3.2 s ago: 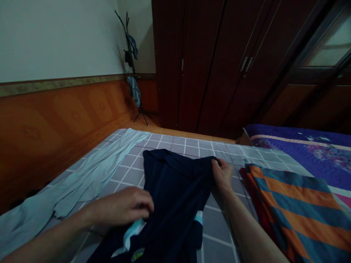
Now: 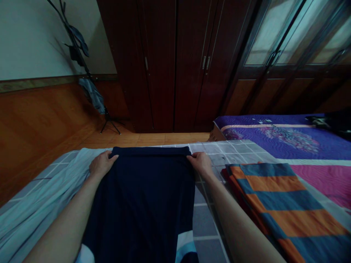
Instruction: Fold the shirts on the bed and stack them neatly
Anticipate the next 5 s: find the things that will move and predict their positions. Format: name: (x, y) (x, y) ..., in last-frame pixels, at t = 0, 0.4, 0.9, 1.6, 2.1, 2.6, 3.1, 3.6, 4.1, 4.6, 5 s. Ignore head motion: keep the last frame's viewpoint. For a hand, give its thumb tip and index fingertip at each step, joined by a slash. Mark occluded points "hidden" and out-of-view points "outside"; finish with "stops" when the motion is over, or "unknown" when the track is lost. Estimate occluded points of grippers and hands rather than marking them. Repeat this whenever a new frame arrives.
navy polo shirt with light blue and white trim: (145, 223) (143, 223) (144, 229) (153, 229) (157, 249) outside outside outside outside outside (146, 243)
left hand: (117, 155)/(113, 154) (112, 152)/(111, 148) (145, 203)/(149, 194) outside outside outside outside outside outside outside (111, 158)/(108, 154)
right hand: (187, 155)/(191, 158) (190, 151)/(187, 151) (188, 154)/(188, 149) (195, 154)/(193, 149) (183, 159)/(186, 155) (185, 161)/(188, 156) (185, 160)/(188, 156) (185, 160)/(188, 155) (183, 160)/(188, 153) (183, 162)/(188, 156) (187, 151)/(191, 152)

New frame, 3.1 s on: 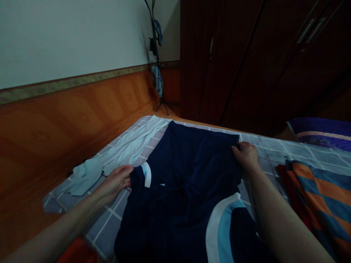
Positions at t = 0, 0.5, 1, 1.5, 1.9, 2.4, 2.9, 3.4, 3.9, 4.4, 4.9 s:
navy polo shirt with light blue and white trim: (186, 191) (188, 191) (186, 193) (186, 190) (185, 186) (184, 177) (187, 178) (189, 182) (184, 182) (182, 182) (179, 175)
left hand: (136, 169)/(133, 169) (134, 191)/(137, 179) (127, 196)/(141, 185) (146, 161)/(149, 163) (172, 126)/(170, 122) (173, 122)/(171, 122) (175, 122)/(174, 119) (167, 137)/(168, 132) (151, 152)/(150, 153) (142, 160)/(140, 159) (141, 159)/(143, 155)
right hand: (232, 146)/(236, 144) (233, 146)/(236, 144) (231, 145)/(238, 141) (230, 147)/(236, 144) (238, 138)/(241, 142) (241, 135)/(241, 137) stops

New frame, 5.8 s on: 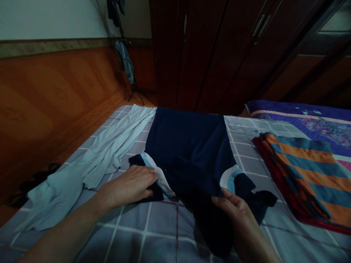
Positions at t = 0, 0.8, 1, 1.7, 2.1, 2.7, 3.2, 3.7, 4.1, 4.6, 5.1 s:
navy polo shirt with light blue and white trim: (188, 166) (187, 170) (188, 172) (185, 173) (186, 172) (186, 175) (182, 177) (183, 180) (187, 180) (184, 177) (184, 175)
left hand: (150, 192)/(154, 188) (157, 202)/(154, 195) (175, 245)/(174, 224) outside outside/(221, 255) outside/(232, 245) (186, 211)/(190, 198) (237, 225)/(242, 223) (250, 255)/(260, 233) (250, 254)/(261, 229) (250, 251)/(267, 229)
right hand: (211, 193)/(206, 193) (212, 238)/(207, 214) (222, 233)/(212, 231) (265, 200)/(267, 199) (291, 213)/(287, 215) (272, 200)/(275, 200) (277, 198)/(275, 207) (266, 200)/(266, 205) (264, 200)/(271, 189) (266, 188)/(267, 193) (275, 192)/(273, 197)

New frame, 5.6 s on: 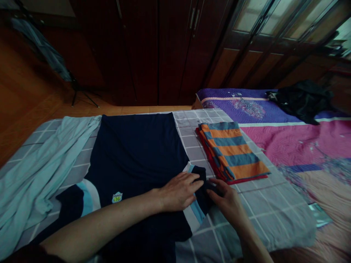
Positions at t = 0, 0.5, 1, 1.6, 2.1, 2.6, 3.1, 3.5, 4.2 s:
navy polo shirt with light blue and white trim: (137, 183) (138, 182) (140, 184) (139, 189) (145, 183) (148, 176) (151, 172) (151, 174) (150, 176)
left hand: (196, 196)/(204, 182) (194, 171)/(201, 170) (180, 162)/(185, 164) (184, 164)/(191, 164) (168, 160)/(176, 154) (67, 192)/(62, 198) (66, 199)/(63, 204) (72, 207)/(61, 212) (52, 224)/(47, 209)
right hand: (209, 189)/(207, 182) (212, 193)/(213, 198) (191, 211)/(183, 211) (179, 216)/(171, 212) (184, 209)/(177, 201) (136, 230)/(119, 210) (131, 252)/(112, 227) (128, 259)/(112, 232) outside/(110, 241)

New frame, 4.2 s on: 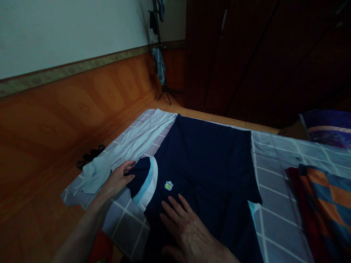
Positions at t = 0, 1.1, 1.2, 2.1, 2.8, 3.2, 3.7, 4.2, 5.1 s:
navy polo shirt with light blue and white trim: (200, 187) (202, 187) (202, 187) (203, 187) (201, 187) (198, 186) (195, 178) (194, 172) (196, 178)
left hand: (135, 174)/(135, 163) (170, 189)/(174, 182) (164, 184)/(167, 181) (150, 184)/(144, 186) (157, 159)/(155, 160) (154, 155)/(152, 157) stops
right hand: (162, 253)/(158, 216) (164, 254)/(159, 219) (164, 253)/(159, 217) (164, 253)/(159, 217) (163, 252)/(159, 218) (165, 225)/(160, 218) (199, 130)/(200, 127) (201, 120)/(201, 122) (249, 133)/(248, 134)

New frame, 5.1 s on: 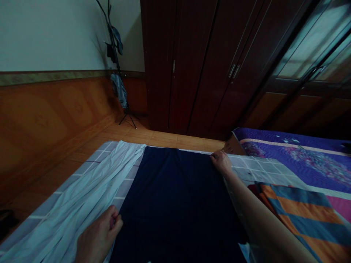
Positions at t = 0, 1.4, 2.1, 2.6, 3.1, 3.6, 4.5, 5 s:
navy polo shirt with light blue and white trim: (178, 226) (179, 229) (176, 246) (178, 251) (178, 251) (175, 256) (182, 211) (179, 183)
left hand: (117, 216)/(115, 225) (117, 216)/(116, 222) (119, 218)/(117, 221) outside outside outside unknown
right hand: (212, 156)/(212, 156) (210, 163)/(215, 153) (183, 211)/(183, 188) outside outside outside (225, 226)/(214, 225) (214, 166)/(214, 167)

